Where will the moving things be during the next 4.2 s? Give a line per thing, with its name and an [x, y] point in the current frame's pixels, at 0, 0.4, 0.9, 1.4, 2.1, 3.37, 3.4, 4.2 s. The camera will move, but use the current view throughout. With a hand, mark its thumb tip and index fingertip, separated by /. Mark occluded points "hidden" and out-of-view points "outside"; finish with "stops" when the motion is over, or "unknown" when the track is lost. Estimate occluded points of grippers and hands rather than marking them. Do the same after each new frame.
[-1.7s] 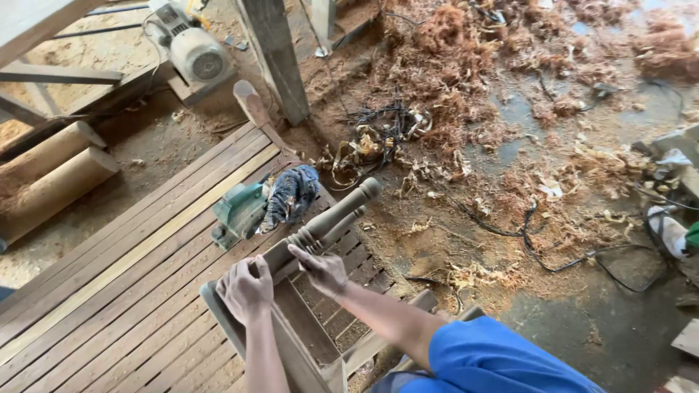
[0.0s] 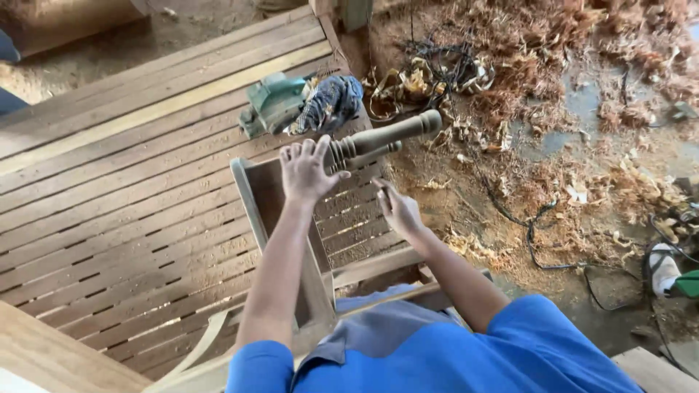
wooden chair with turned legs: [310, 262] [318, 263] [315, 252] [311, 249] [319, 249] [317, 247] [317, 247] [325, 249]
small piece of sandpaper: [378, 184] [336, 141] [340, 143] [343, 144] [340, 144] hidden hidden [320, 168]
left hand: [342, 175]/[325, 138] [317, 170]/[316, 146] [301, 173]/[301, 156] [304, 178]/[297, 158] [308, 174]/[297, 160] [315, 182]/[295, 157] [317, 181]/[294, 157] [317, 178]/[314, 171]
right hand: [375, 193]/[372, 179] [336, 137]/[338, 142] [349, 134]/[344, 132] [351, 146]/[346, 139] [348, 144]/[347, 134] [335, 137]/[344, 155] [335, 136]/[344, 154] [327, 167]/[315, 162]

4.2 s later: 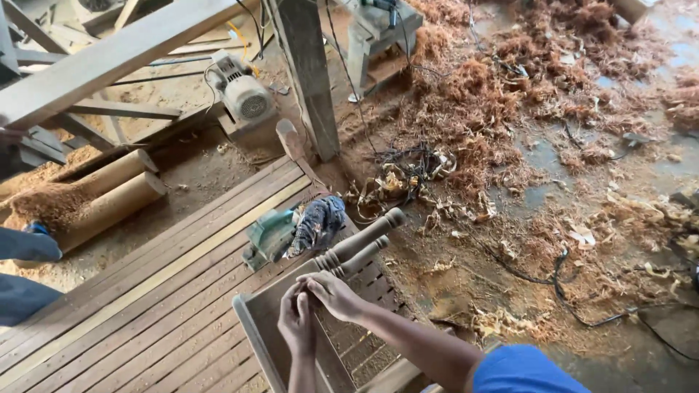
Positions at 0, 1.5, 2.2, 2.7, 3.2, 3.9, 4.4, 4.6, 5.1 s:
wooden chair with turned legs: [325, 358] [325, 358] [325, 358] [325, 358] [325, 358] [325, 358] [317, 372] [320, 371] [310, 374]
small piece of sandpaper: [304, 285] [332, 292] [327, 290] [330, 297] [325, 296] [316, 303] [309, 250] [310, 250] [295, 250]
left hand: [303, 296]/[301, 289] [327, 300]/[322, 287] [335, 300]/[318, 278] [339, 301]/[329, 282] [329, 297]/[320, 284] [314, 297]/[306, 297] [314, 287]/[281, 264] [313, 288]/[285, 269] [303, 282]/[279, 270]
right hand: [308, 283]/[298, 282] [338, 303]/[334, 287] [340, 286]/[336, 279] [343, 285]/[344, 285] [335, 298]/[340, 298] [318, 301]/[326, 309] [309, 250]/[315, 251] [312, 249]/[319, 248] [299, 243]/[297, 237]

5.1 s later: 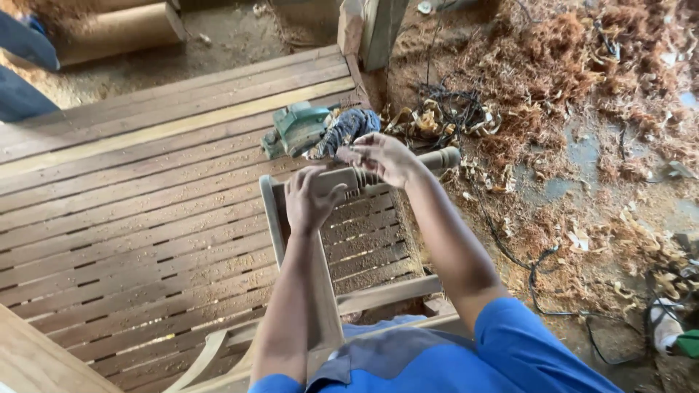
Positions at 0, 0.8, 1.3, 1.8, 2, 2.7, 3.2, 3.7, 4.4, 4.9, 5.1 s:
small piece of sandpaper: [349, 155] [366, 179] [370, 187] [361, 208] [354, 213] [359, 161] [355, 173] [349, 164] [380, 194] [367, 195] [367, 183]
left hand: [340, 190]/[323, 169] [370, 188]/[361, 178] [363, 198]/[357, 182] [370, 210]/[365, 201] [366, 210]/[347, 192] [332, 208]/[316, 176] [329, 210]/[314, 180] [328, 210]/[311, 183] [340, 209]/[322, 182] stops
right hand: [357, 150]/[356, 143] [403, 165]/[398, 137] [385, 190]/[396, 179] [370, 226]/[365, 199] [371, 225]/[365, 208] [354, 161]/[359, 165] [353, 172]/[358, 176] [351, 168]/[346, 164] [377, 200]/[371, 185] [372, 210]/[361, 188] [370, 195]/[363, 177]

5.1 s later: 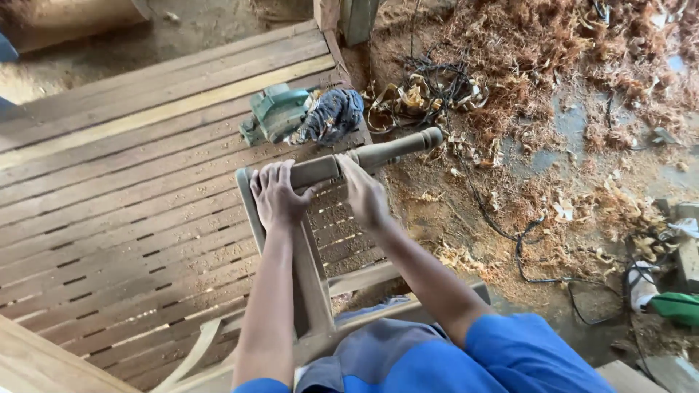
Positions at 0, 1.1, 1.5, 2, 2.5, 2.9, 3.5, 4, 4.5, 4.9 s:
wooden chair with turned legs: [307, 260] [311, 261] [322, 272] [320, 265] [301, 268] [303, 263] [302, 263] [308, 267] stops
small piece of sandpaper: [341, 160] [339, 145] [412, 241] [420, 155] [342, 160] [336, 145] [338, 161] [335, 153] [342, 182] [341, 178]
left hand: [314, 191]/[292, 162] [315, 189]/[295, 160] [366, 169]/[357, 157] [353, 177]/[351, 152] [310, 185]/[277, 165] [311, 182]/[279, 164] [307, 184]/[279, 167] stops
right hand: [345, 173]/[336, 154] [334, 155]/[331, 147] [412, 235]/[410, 229] [423, 159]/[424, 148] [345, 161]/[336, 150] [336, 146]/[334, 142] [337, 171]/[334, 165] [334, 162]/[331, 155] [339, 184]/[341, 182] [338, 174]/[342, 175]

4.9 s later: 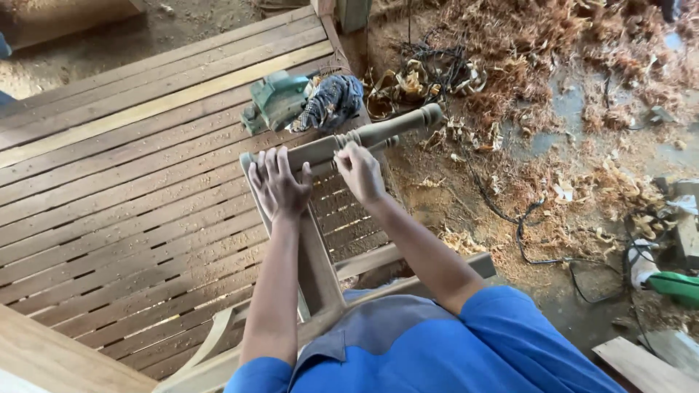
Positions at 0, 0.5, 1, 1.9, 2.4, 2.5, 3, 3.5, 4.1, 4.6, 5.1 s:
wooden chair with turned legs: [313, 242] [317, 252] [323, 241] [321, 209] [321, 209] [321, 209] [321, 209] [321, 209] [321, 209] [321, 209] [323, 226]
small piece of sandpaper: [341, 159] [396, 195] [405, 187] [371, 196] [349, 200] [349, 199] [352, 196] [348, 197] [347, 198] [357, 186] [333, 135]
left hand: [306, 164]/[284, 147] [340, 150]/[331, 126] [357, 162]/[344, 122] [370, 209]/[369, 201] [344, 205]/[345, 208] [343, 201]/[345, 205] [347, 207]/[344, 196] [338, 202]/[339, 198] [326, 206]/[324, 191] [341, 202]/[345, 187] [310, 167]/[306, 146]
right hand: [338, 155]/[342, 156] [385, 186]/[393, 184] [394, 184]/[401, 182] [378, 205]/[375, 187] [357, 208]/[357, 205] [358, 204]/[357, 202] [361, 203]/[363, 202] [356, 211]/[362, 202] [359, 207]/[362, 201] [370, 180]/[363, 183] [332, 132]/[338, 133]

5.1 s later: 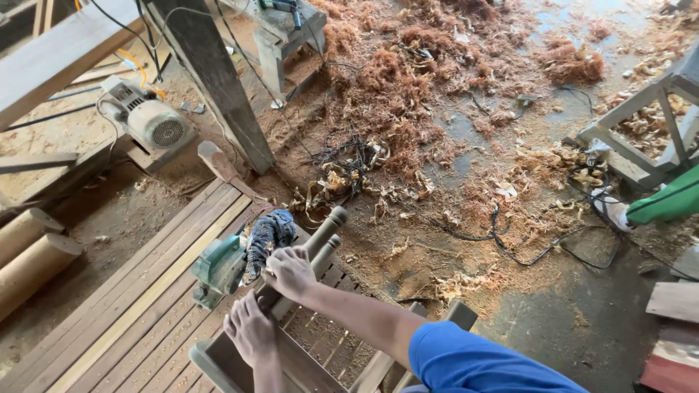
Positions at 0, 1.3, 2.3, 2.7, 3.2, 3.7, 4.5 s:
wooden chair with turned legs: [297, 365] outside outside [294, 386] [296, 372] stops
small piece of sandpaper: [268, 273] [270, 288] [268, 293] hidden hidden hidden hidden
left hand: [267, 309]/[253, 293] [265, 292]/[256, 291] stops

